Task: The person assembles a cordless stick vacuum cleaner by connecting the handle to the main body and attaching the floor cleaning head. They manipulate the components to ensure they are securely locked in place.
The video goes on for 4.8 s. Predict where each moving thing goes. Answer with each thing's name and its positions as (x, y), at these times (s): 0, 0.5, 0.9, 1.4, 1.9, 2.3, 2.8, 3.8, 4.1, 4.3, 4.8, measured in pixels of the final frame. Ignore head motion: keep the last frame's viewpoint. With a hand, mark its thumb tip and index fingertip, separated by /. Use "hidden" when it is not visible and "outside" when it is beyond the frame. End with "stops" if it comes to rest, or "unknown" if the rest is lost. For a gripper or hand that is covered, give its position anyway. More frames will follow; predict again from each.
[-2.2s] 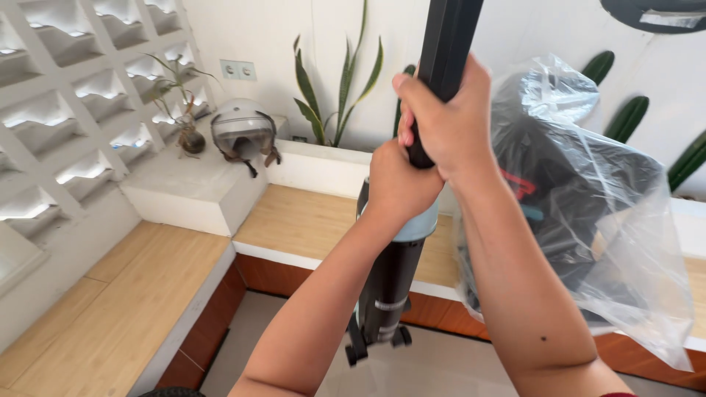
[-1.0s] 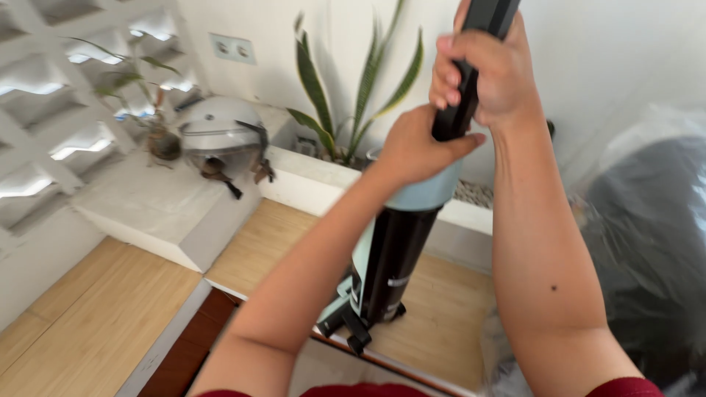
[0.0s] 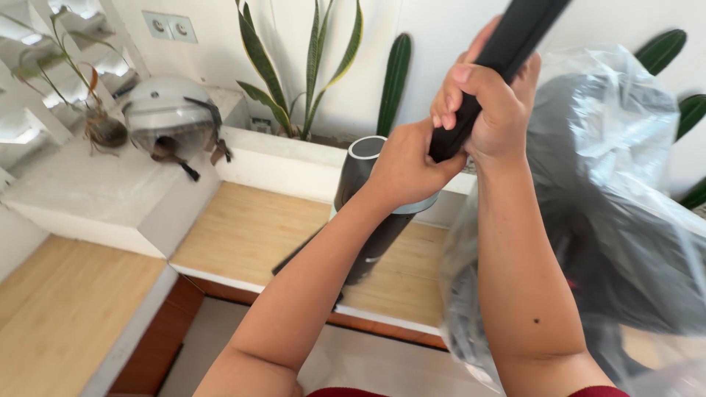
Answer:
black and mint stick vacuum cleaner: (404, 210) (448, 255) (466, 277) (377, 236) (312, 212) (308, 219) (385, 230) (326, 239) (429, 278) (507, 366) (465, 322)
left hand: (461, 156)/(445, 148) (566, 247)/(556, 230) (537, 274)/(533, 259) (448, 219)/(441, 213) (376, 201)/(371, 195) (372, 208)/(366, 203) (465, 216)/(456, 207) (394, 225)/(384, 220) (515, 248)/(493, 243) (572, 286)/(539, 281) (515, 294)/(485, 278)

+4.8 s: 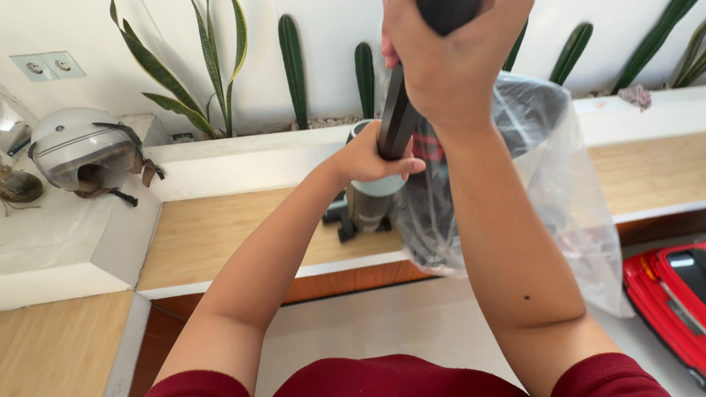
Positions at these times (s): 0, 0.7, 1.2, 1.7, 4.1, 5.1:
black and mint stick vacuum cleaner: (375, 185) (322, 239) (323, 233) (346, 170) (386, 147) (353, 151)
left hand: (418, 171)/(397, 169) (401, 211)/(374, 213) (405, 191)/(385, 199) (420, 133)/(409, 144) (434, 96)/(414, 107) (408, 117)/(376, 130)
right hand: outside/(405, 19) (339, 33)/(358, 57) (358, 17)/(358, 53) (441, 33)/(435, 26) outside (444, 5)/outside

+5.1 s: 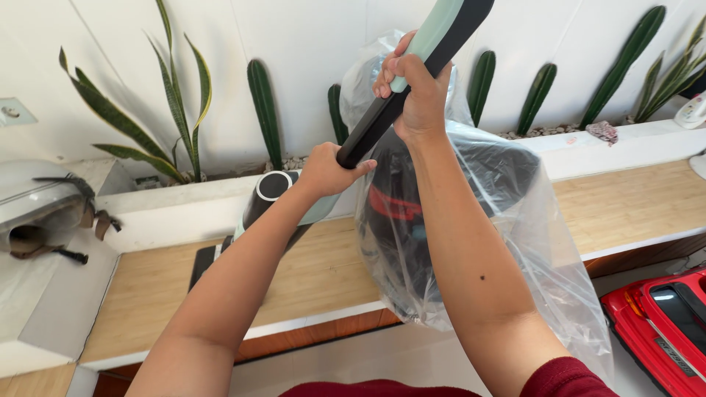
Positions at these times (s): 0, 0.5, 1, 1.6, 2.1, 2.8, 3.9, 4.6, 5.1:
black and mint stick vacuum cleaner: (314, 210) (206, 235) (171, 249) (322, 228) (304, 228) (170, 244) (335, 228) (323, 215) (308, 166)
left hand: (375, 167)/(342, 179) (306, 202)/(290, 207) (272, 216)/(261, 220) (423, 195)/(405, 200) (395, 199)/(381, 199) (252, 208)/(243, 209) (366, 209)/(353, 203) (376, 156)/(354, 171) (338, 113)/(331, 110)
right hand: (398, 65)/(403, 57) (327, 135)/(334, 123) (279, 155)/(288, 138) (491, 73)/(498, 66) (458, 94)/(463, 87) (253, 156)/(263, 146) (319, 38)/outside outside (276, 5)/(292, 11)

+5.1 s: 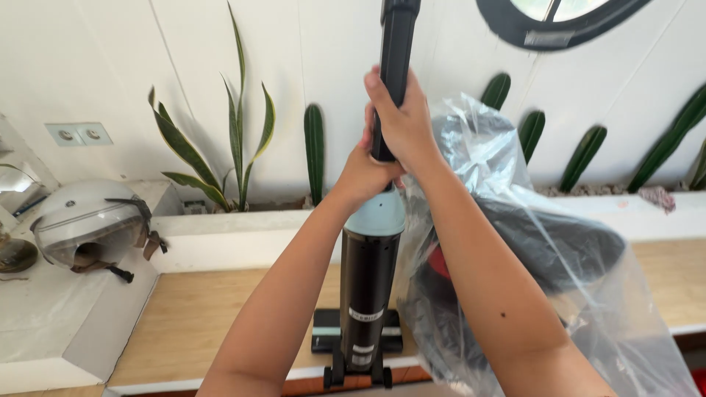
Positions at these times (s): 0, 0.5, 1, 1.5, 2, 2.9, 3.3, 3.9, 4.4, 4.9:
black and mint stick vacuum cleaner: (375, 218) (383, 274) outside outside outside outside outside outside outside outside
left hand: (408, 167)/(401, 164) (425, 220)/(420, 221) outside outside outside outside outside outside outside outside
right hand: (372, 69)/(380, 73) (403, 126)/(399, 158) (647, 370)/(581, 345) outside outside outside outside outside outside outside

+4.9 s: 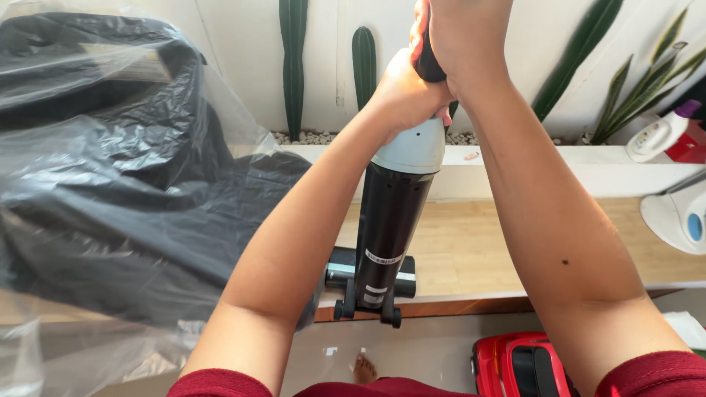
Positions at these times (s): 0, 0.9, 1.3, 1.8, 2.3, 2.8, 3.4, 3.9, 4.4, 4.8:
black and mint stick vacuum cleaner: (408, 154) (414, 145) (424, 177) (403, 150) (362, 151) (321, 152) (295, 207) (368, 230) (426, 195) (412, 182)
left hand: (463, 87)/(455, 74) (436, 94)/(437, 64) (452, 125)/(447, 64) (450, 88)/(430, 105) (381, 88)/(366, 85) (295, 106)/(291, 111) (254, 142)/(253, 171) (371, 149)/(354, 185) (479, 101)/(448, 127) (452, 88)/(433, 109)
right hand: outside/(428, 20) outside/(412, 14) (414, 13)/(416, 55) (427, 137)/(416, 138) (381, 265)/(377, 249) (368, 259)/(366, 238) (362, 252)/(364, 212) (342, 266)/(405, 204) (375, 226)/(441, 173) (383, 220)/(432, 153)

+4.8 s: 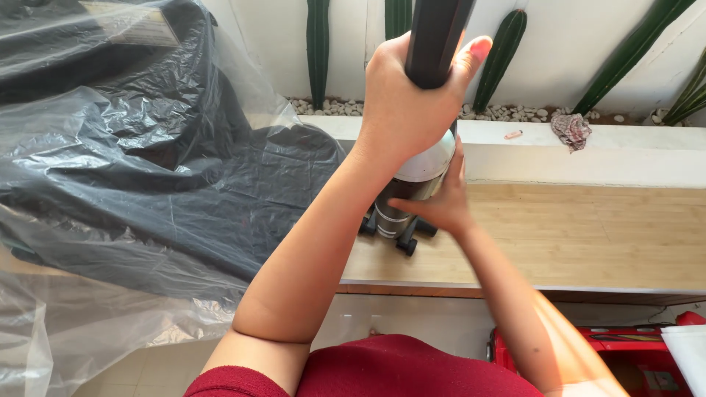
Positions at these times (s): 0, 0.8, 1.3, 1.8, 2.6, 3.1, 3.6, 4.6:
black and mint stick vacuum cleaner: (426, 163) (394, 171) (373, 137) (379, 130) (404, 113) (416, 109) (462, 98) (442, 92)
left hand: (485, 45)/(457, 74) (440, 51)/(415, 67) (407, 47)/(371, 70) (385, 67)/(359, 67) (403, 29)/(386, 41) (406, 16)/(393, 29) outside/(465, 12) (418, 1)/(406, 12)
right hand: (393, 201)/(457, 128) (379, 200)/(405, 120) (350, 180)/(439, 127) (360, 166)/(449, 128) (386, 157)/(468, 120) (399, 150)/(481, 119) (431, 144)/(518, 110) (420, 141)/(494, 103)

